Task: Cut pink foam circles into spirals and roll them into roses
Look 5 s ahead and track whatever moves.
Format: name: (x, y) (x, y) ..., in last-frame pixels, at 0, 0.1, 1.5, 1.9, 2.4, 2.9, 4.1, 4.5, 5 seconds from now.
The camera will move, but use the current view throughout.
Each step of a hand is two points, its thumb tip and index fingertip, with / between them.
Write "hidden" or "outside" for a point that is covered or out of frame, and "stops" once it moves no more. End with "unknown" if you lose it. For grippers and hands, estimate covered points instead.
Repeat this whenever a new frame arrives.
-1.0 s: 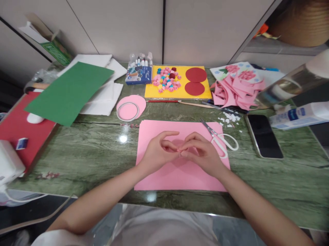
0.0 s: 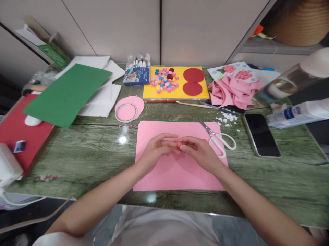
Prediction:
wooden sculpting stick: (195, 105) (195, 105) (195, 105) (195, 105) (193, 105) (198, 106) (191, 155) (196, 167) (190, 161)
left hand: (171, 151)/(178, 138) (172, 151)/(178, 138) (174, 147)/(177, 137) (178, 147)/(178, 140) (174, 142)/(175, 138) (174, 143)/(175, 139) (177, 145)/(176, 140) (178, 145)/(176, 140) (177, 143)/(174, 136)
right hand: (180, 146)/(176, 144) (181, 146)/(176, 144) (181, 144)/(176, 143) (180, 145)/(176, 143) (198, 112)/(196, 108) (202, 111)/(200, 107) (190, 156)/(186, 153) (186, 157)/(188, 163) (188, 157)/(183, 154)

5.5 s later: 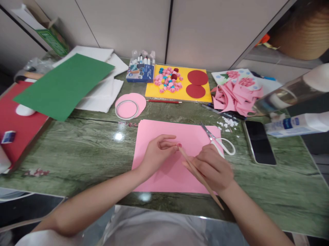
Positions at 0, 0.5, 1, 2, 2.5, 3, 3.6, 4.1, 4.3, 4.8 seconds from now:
wooden sculpting stick: (201, 178) (191, 184) (190, 183) (185, 187) (196, 191) (204, 140) (201, 145) (200, 141) stops
left hand: (179, 147)/(176, 138) (179, 148)/(176, 139) (179, 149)/(176, 139) (180, 149)/(176, 140) (181, 151)/(177, 142) (182, 152)/(179, 145) (184, 153)/(179, 146) (179, 147)/(179, 143) (177, 144)/(175, 140) (176, 147)/(172, 135)
right hand: (185, 160)/(193, 170) (185, 164)/(181, 159) (186, 163)/(180, 160) (186, 171)/(184, 172) (189, 171)/(192, 177) (193, 148)/(189, 140) (181, 152)/(177, 149) (184, 146)/(179, 143) (185, 146)/(179, 143) (183, 148)/(178, 145)

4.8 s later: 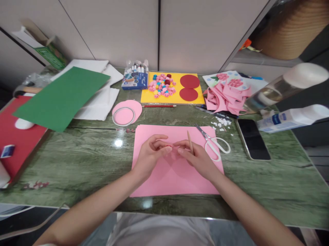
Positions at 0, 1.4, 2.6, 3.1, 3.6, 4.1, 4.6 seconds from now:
small rolled pink foam rose: (173, 148) (174, 150) (174, 152) (178, 153) (174, 153) stops
left hand: (171, 149)/(167, 139) (174, 153)/(170, 143) (174, 154)/(169, 149) (177, 157)/(177, 152) (176, 155)/(175, 147) (178, 157)/(173, 149) (177, 156)/(176, 145)

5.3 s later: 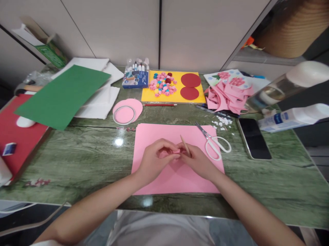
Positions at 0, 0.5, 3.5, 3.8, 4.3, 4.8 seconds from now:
wooden sculpting stick: (186, 146) (185, 146) (179, 149) stops
white-handled scissors: (210, 139) (210, 139) (210, 139) (210, 139) (213, 144) (217, 139)
pink foam circle: (129, 109) (129, 109) (129, 109) (126, 108) (138, 74) (167, 140)
left hand: (179, 156)/(177, 152) (176, 155)/(176, 150) (133, 104)/(128, 102) (130, 102)/(128, 99) (131, 75)/(127, 70) (154, 133)/(157, 131)
right hand: (177, 154)/(172, 152) (177, 154)/(171, 152) (214, 144)/(216, 141) (214, 145)/(216, 141) (218, 145)/(218, 144) (216, 143)/(218, 139)

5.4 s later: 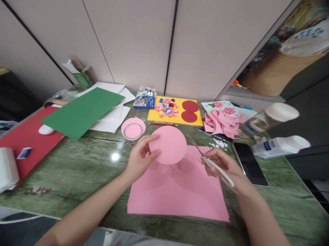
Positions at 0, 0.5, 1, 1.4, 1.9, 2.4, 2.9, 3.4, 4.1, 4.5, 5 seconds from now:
white-handled scissors: (205, 159) (204, 160) (202, 161) (198, 160) (196, 159) (194, 160) (193, 160) (192, 160) (191, 161) stops
left hand: (159, 152)/(158, 137) (160, 153)/(160, 138) (159, 152)/(160, 139) (163, 157)/(161, 138) (162, 156)/(160, 138) (163, 156)/(159, 138) (163, 159)/(161, 140) (163, 158)/(161, 139) (163, 156)/(162, 142) stops
right hand: (209, 165)/(206, 159) (207, 168)/(206, 161) (204, 167)/(204, 162) (200, 167)/(200, 161) (197, 165)/(197, 161) (195, 167)/(197, 162) (195, 167)/(194, 161) (194, 166)/(194, 161) (192, 168)/(193, 162) (190, 167)/(191, 162) (189, 167)/(190, 161)

